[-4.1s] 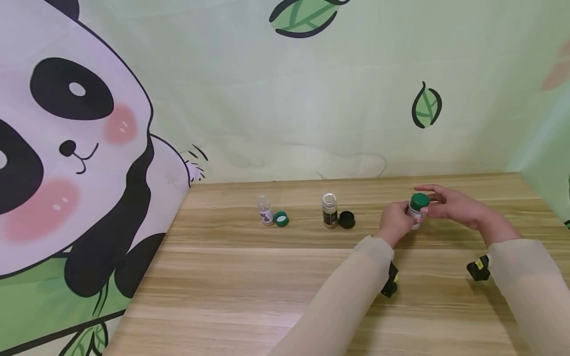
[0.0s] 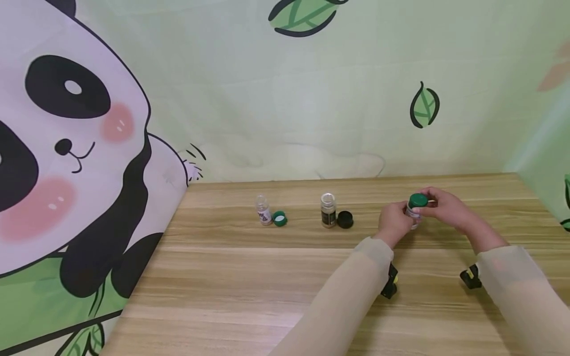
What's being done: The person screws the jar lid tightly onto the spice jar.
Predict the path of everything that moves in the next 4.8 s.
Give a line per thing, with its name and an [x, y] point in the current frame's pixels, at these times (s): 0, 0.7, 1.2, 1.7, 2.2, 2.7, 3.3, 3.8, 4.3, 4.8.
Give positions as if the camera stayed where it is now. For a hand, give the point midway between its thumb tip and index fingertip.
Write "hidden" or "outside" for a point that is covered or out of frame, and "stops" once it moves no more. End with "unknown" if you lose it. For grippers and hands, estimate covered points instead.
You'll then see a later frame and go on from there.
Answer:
right hand: [400, 201] [400, 201] [399, 201] [399, 201] [403, 200] [418, 202] [426, 218] [416, 231] [401, 241] [379, 250]

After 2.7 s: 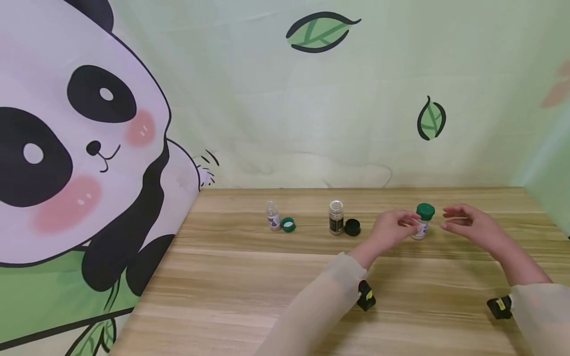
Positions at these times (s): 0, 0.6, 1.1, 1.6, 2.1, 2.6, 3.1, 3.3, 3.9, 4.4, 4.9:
left hand: [407, 221] [411, 228] [393, 232] [369, 236] [339, 237] [315, 227] [317, 216] [319, 214] [328, 210] [332, 211] [334, 211]
right hand: [426, 212] [433, 228] [423, 239] [408, 249] [387, 256] [362, 248] [351, 235] [350, 230] [347, 222] stops

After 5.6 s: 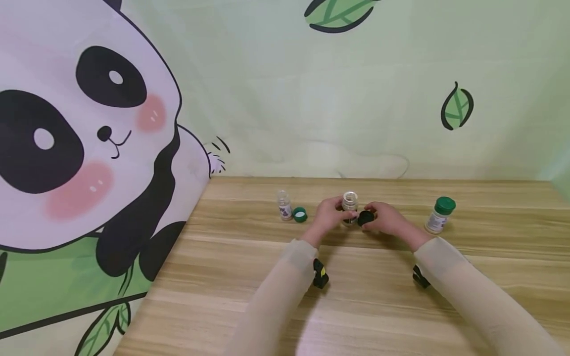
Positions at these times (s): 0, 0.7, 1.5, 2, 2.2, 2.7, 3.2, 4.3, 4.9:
black jar lid: [365, 218] [365, 217] [375, 209] [373, 202] [369, 201] [367, 199] [366, 198] [360, 193] [353, 193]
right hand: [354, 215] [355, 219] [362, 209] [360, 202] [356, 201] [353, 201] [353, 198] [346, 194] [341, 195]

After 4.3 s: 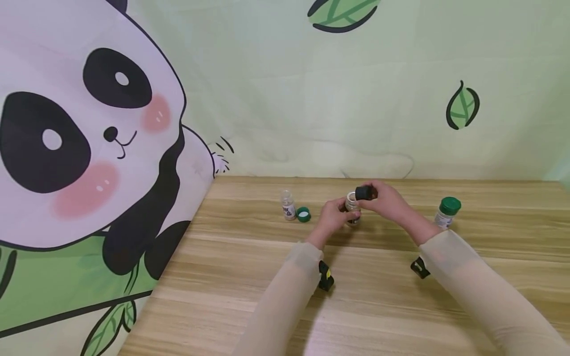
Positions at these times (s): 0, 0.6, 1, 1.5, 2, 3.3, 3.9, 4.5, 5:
black jar lid: [364, 193] [358, 193] [355, 192] stops

